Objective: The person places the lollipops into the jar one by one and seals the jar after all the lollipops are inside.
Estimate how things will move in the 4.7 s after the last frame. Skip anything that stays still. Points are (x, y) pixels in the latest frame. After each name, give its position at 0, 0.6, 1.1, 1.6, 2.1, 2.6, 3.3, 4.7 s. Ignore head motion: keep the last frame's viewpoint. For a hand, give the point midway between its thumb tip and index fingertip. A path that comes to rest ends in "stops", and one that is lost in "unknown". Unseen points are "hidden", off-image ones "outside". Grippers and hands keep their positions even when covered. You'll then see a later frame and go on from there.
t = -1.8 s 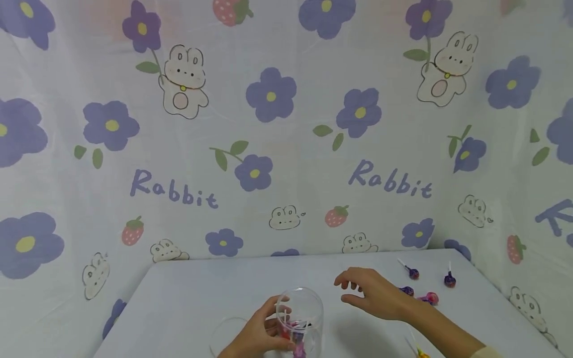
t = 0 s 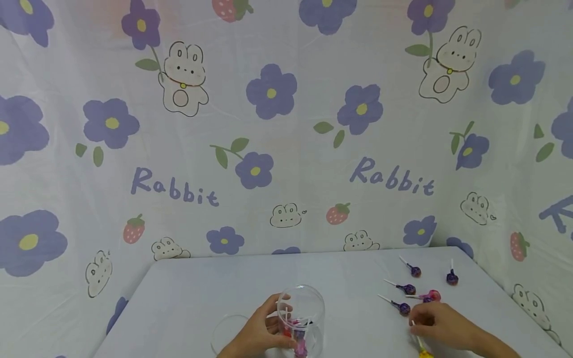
yellow lollipop: (425, 354) (405, 332) (386, 306) (373, 299) (357, 295) (334, 289) (303, 294) (295, 316)
right hand: (403, 312) (405, 299) (389, 280) (378, 273) (362, 267) (341, 261) (311, 267) (297, 284)

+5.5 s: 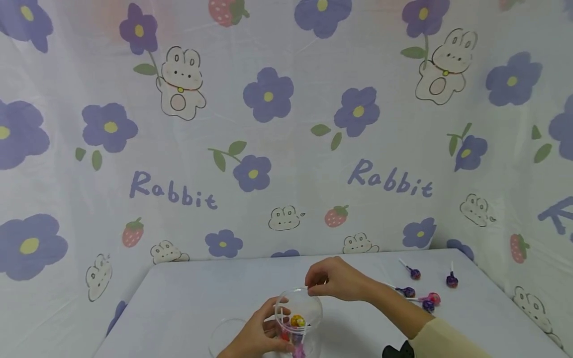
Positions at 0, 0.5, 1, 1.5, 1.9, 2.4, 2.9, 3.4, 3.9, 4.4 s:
purple lollipop: (428, 306) (428, 306) (428, 306) (428, 306) (428, 306) (428, 306) (428, 306) (422, 305) (421, 303) (414, 293)
right hand: (311, 281) (327, 275) (351, 272) (377, 277) (397, 282) (412, 290) (420, 303) (422, 305) (422, 298) (418, 287)

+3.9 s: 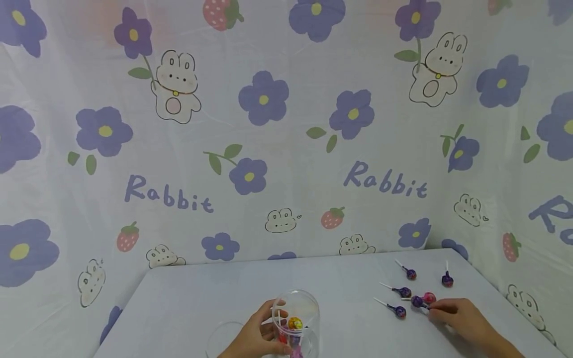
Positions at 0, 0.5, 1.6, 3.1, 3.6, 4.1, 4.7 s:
purple lollipop: (417, 302) (410, 293) (371, 276) (305, 293) (293, 310) (288, 324) (288, 324)
right hand: (418, 297) (414, 287) (380, 271) (320, 280) (307, 287) (310, 286) (329, 277)

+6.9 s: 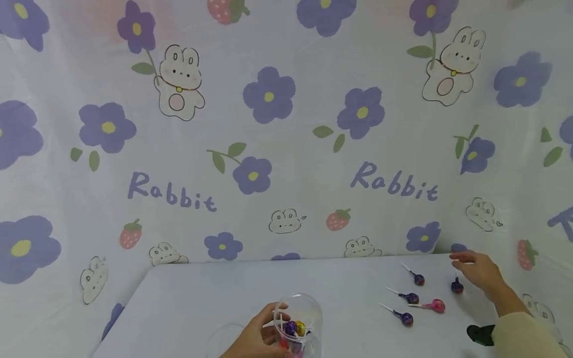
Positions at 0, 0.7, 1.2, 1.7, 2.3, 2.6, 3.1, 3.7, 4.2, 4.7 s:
purple lollipop: (457, 287) (456, 288) (455, 289) (441, 283) (418, 274) (407, 272) (378, 271) (349, 278) (329, 284) (310, 303)

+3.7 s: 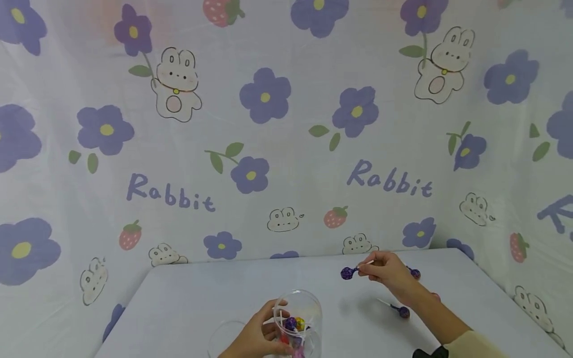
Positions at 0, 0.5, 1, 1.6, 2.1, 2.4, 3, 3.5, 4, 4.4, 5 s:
purple lollipop: (346, 273) (326, 280) (308, 299) (298, 340) stops
pink lollipop: (436, 296) (436, 296) (436, 296) (436, 296) (436, 296) (436, 296) (436, 296) (436, 296) (431, 297) (427, 297) (418, 306)
right hand: (358, 258) (340, 261) (318, 275) (314, 280) (327, 278) (344, 273) (376, 266) (396, 274) (409, 286) (407, 291) (409, 281)

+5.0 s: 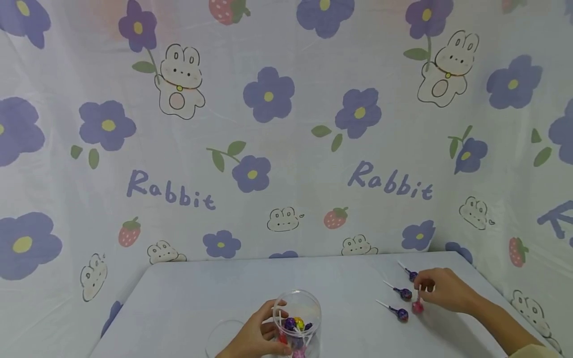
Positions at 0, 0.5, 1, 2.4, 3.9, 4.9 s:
pink lollipop: (417, 307) (398, 294) (373, 277) (296, 301) (291, 344) (291, 344)
right hand: (408, 282) (401, 271) (386, 260) (315, 277) (313, 291) (359, 275)

